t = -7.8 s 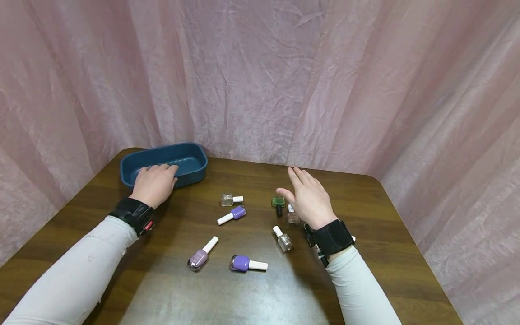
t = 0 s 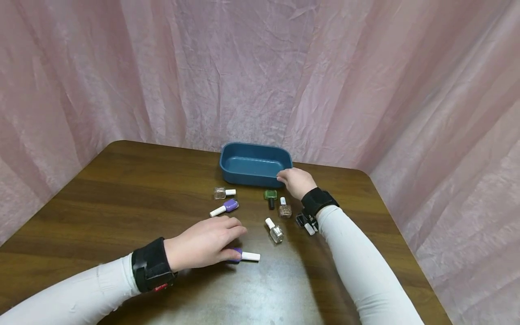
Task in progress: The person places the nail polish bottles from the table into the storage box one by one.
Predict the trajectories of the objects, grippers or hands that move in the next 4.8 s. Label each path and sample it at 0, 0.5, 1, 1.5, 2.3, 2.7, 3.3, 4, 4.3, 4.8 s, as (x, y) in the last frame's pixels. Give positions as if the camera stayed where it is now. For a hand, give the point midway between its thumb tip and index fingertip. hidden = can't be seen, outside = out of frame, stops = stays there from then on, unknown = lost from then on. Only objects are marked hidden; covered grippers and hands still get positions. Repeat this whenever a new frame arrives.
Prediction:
purple nail polish bottle with white cap: (241, 256) (240, 256) (241, 256) (241, 257) (241, 256) (241, 255) (243, 232) (245, 201) (246, 185) (245, 169)
left hand: (242, 245) (240, 255) (240, 256) (239, 258) (237, 259) (238, 257) (240, 235) (243, 205) (244, 189) (244, 172)

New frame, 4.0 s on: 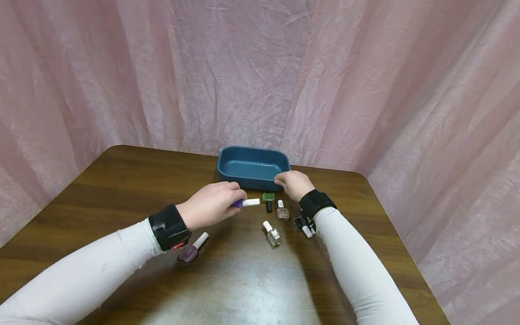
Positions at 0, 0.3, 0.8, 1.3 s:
purple nail polish bottle with white cap: (242, 203) (243, 188) (242, 171) (242, 163)
left hand: (240, 207) (240, 192) (241, 175) (240, 166)

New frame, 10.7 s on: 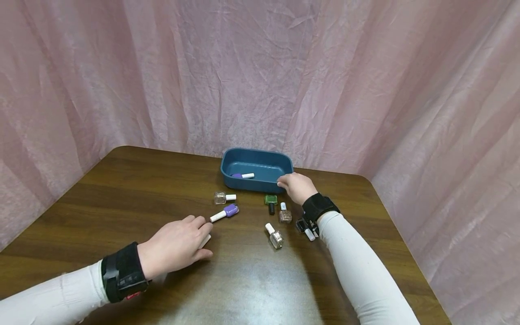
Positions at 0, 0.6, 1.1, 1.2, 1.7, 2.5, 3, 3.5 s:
left hand: (207, 245) (205, 246) (204, 249) stops

